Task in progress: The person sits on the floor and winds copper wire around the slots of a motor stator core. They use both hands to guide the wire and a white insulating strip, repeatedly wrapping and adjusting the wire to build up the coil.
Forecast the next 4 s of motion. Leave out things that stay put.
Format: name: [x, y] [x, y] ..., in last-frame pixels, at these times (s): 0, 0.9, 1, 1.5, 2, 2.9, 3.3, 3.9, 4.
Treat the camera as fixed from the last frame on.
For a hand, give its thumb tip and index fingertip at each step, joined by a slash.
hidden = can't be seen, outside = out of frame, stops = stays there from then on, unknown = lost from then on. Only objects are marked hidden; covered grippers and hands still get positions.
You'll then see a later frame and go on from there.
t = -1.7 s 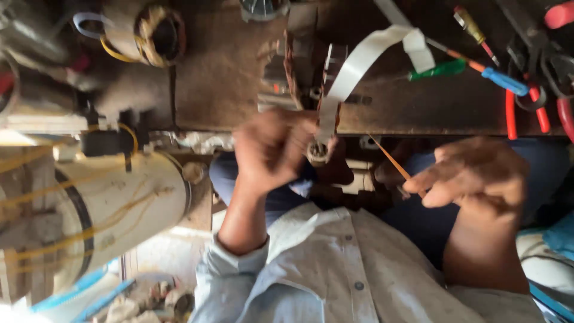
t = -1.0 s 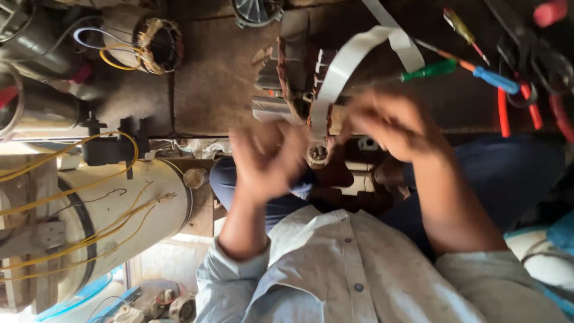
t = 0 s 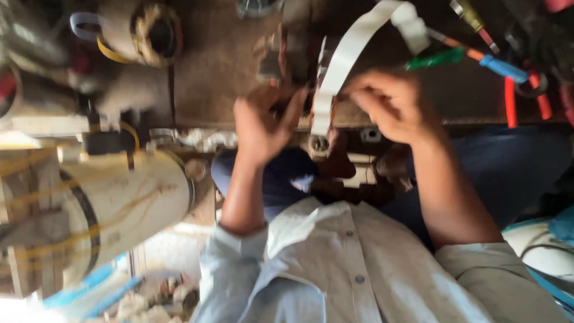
copper wire: hidden hidden hidden hidden hidden hidden hidden [359, 107] [380, 148]
left hand: [306, 102]/[303, 111] [343, 115]/[339, 112] [324, 95]/[321, 90] [320, 94]/[321, 89] [314, 95]/[314, 89] [310, 96]/[306, 94] [330, 129]/[318, 138] [308, 95]/[306, 95] [339, 142]/[336, 135]
right hand: [363, 104]/[355, 104] [415, 90]/[407, 88] [420, 89]/[417, 87] [422, 94]/[414, 95] [417, 126]/[406, 117] [384, 104]/[374, 103] [371, 110]/[358, 110] [377, 102]/[364, 102] [397, 132]/[383, 134]

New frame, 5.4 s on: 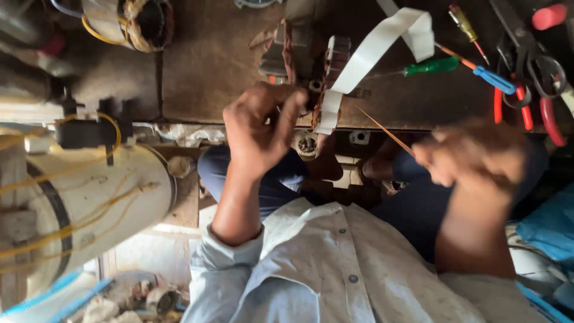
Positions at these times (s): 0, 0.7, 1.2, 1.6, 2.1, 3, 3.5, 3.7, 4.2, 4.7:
left hand: [316, 102]/[317, 100] [345, 155]/[350, 152] [327, 115]/[325, 120] [352, 165]/[357, 160] [349, 162]/[356, 154] [352, 156]/[357, 143] [351, 155]/[355, 142] [322, 106]/[321, 112] [319, 107]/[317, 118] [315, 103]/[319, 104]
right hand: [430, 153]/[413, 131] [384, 127]/[371, 127] [382, 111]/[371, 107] [403, 138]/[393, 136] [410, 133]/[401, 134] [409, 142]/[396, 120] [419, 157]/[407, 159] [370, 103]/[365, 103] [366, 103]/[358, 104] [366, 110]/[358, 109]

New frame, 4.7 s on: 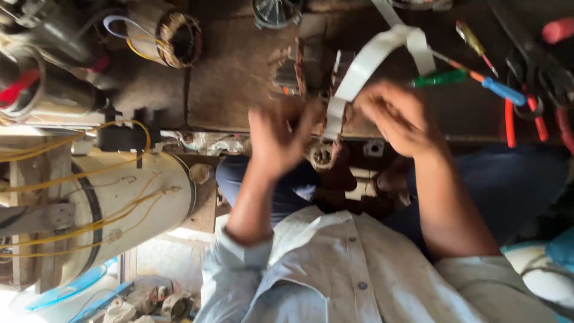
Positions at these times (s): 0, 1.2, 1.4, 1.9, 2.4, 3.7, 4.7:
slotted motor stator core: [338, 94] [338, 94] [338, 94] [338, 94] [338, 94] [338, 94] [359, 87]
left hand: [323, 112]/[327, 114] [329, 119]/[328, 119] [343, 150]/[340, 156] [350, 157]/[349, 153] [348, 157]/[351, 151] [359, 167]/[363, 160] [365, 142]/[349, 122]
right hand: [373, 120]/[366, 119] [413, 146]/[402, 151] [389, 134]/[376, 135] [388, 134]/[378, 135] [384, 125]/[377, 128] [426, 169]/[415, 168] [483, 141]/[495, 131]

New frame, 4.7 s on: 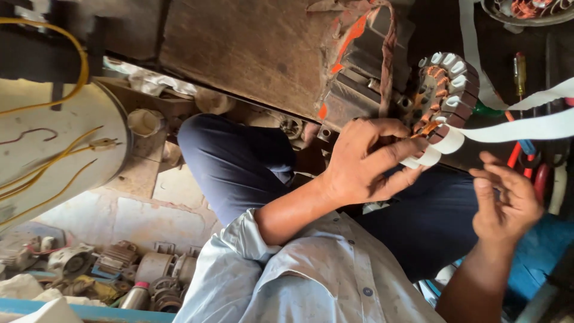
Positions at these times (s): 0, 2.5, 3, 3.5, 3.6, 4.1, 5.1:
blue-handled screwdriver with orange shaft: [520, 136] [520, 136] [520, 136] [520, 136] [520, 136] [513, 114] [477, 169]
slotted motor stator core: [439, 103] [396, 109] stops
left hand: [418, 167]/[420, 144] [419, 241]/[426, 216] [413, 231]/[415, 209] [405, 225]/[406, 206] [404, 223]/[406, 205] [390, 220]/[393, 204] [366, 149]/[368, 124]

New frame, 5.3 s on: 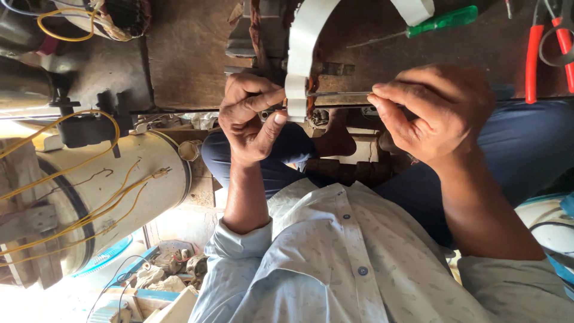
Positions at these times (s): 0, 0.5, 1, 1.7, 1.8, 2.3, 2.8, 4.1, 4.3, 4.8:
copper wire: hidden hidden hidden hidden hidden hidden hidden hidden [361, 84] [368, 96]
blue-handled screwdriver with orange shaft: [377, 93] [358, 97] [372, 105] [349, 96] [346, 94] [334, 90] hidden [462, 50] stops
white insulating strip: [309, 22] [309, 22] [309, 22] [324, 20] [322, 30] [334, 30] [327, 11] stops
slotted motor stator core: [301, 72] [310, 65] [307, 63] [301, 69] [301, 68] [300, 68] [302, 57] stops
left hand: [290, 115]/[284, 93] [297, 112]/[290, 92] [319, 111]/[269, 67] [308, 103]/[260, 87] [309, 106]/[263, 92] [310, 110]/[266, 98] [293, 138]/[283, 76] [311, 111]/[318, 119] [282, 66]/[281, 62] [301, 91]/[295, 88]
right hand: [368, 95]/[380, 90] [356, 96]/[373, 93] [379, 102]/[388, 96] [357, 107]/[366, 93] [352, 105]/[357, 90] [349, 105]/[350, 94] [428, 61]/[428, 58] [379, 79]/[372, 76] [399, 103]/[387, 103] [409, 112]/[400, 119]

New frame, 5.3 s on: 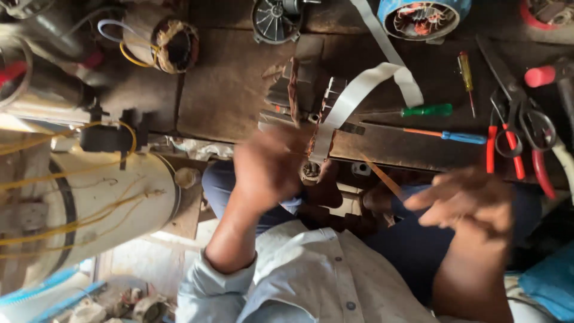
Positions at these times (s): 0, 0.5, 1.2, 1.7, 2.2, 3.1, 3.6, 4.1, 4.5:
copper wire: [386, 178] [386, 198] [342, 138] [367, 166] [377, 188] [381, 207] [369, 198] stops
left hand: [320, 160]/[320, 155] [322, 194]/[322, 184] [306, 131]/[302, 138] [309, 140]/[307, 140] [315, 169]/[318, 163] [317, 186]/[315, 180] [319, 176]/[310, 179] [327, 191]/[321, 190] [338, 212]/[337, 206]
right hand: [409, 191]/[403, 180] [409, 191]/[392, 190] [383, 148]/[377, 148] [402, 179]/[391, 173] [408, 203]/[387, 178] [402, 191]/[392, 188] [387, 197]/[375, 196] [370, 172]/[359, 170] [395, 197]/[382, 192]

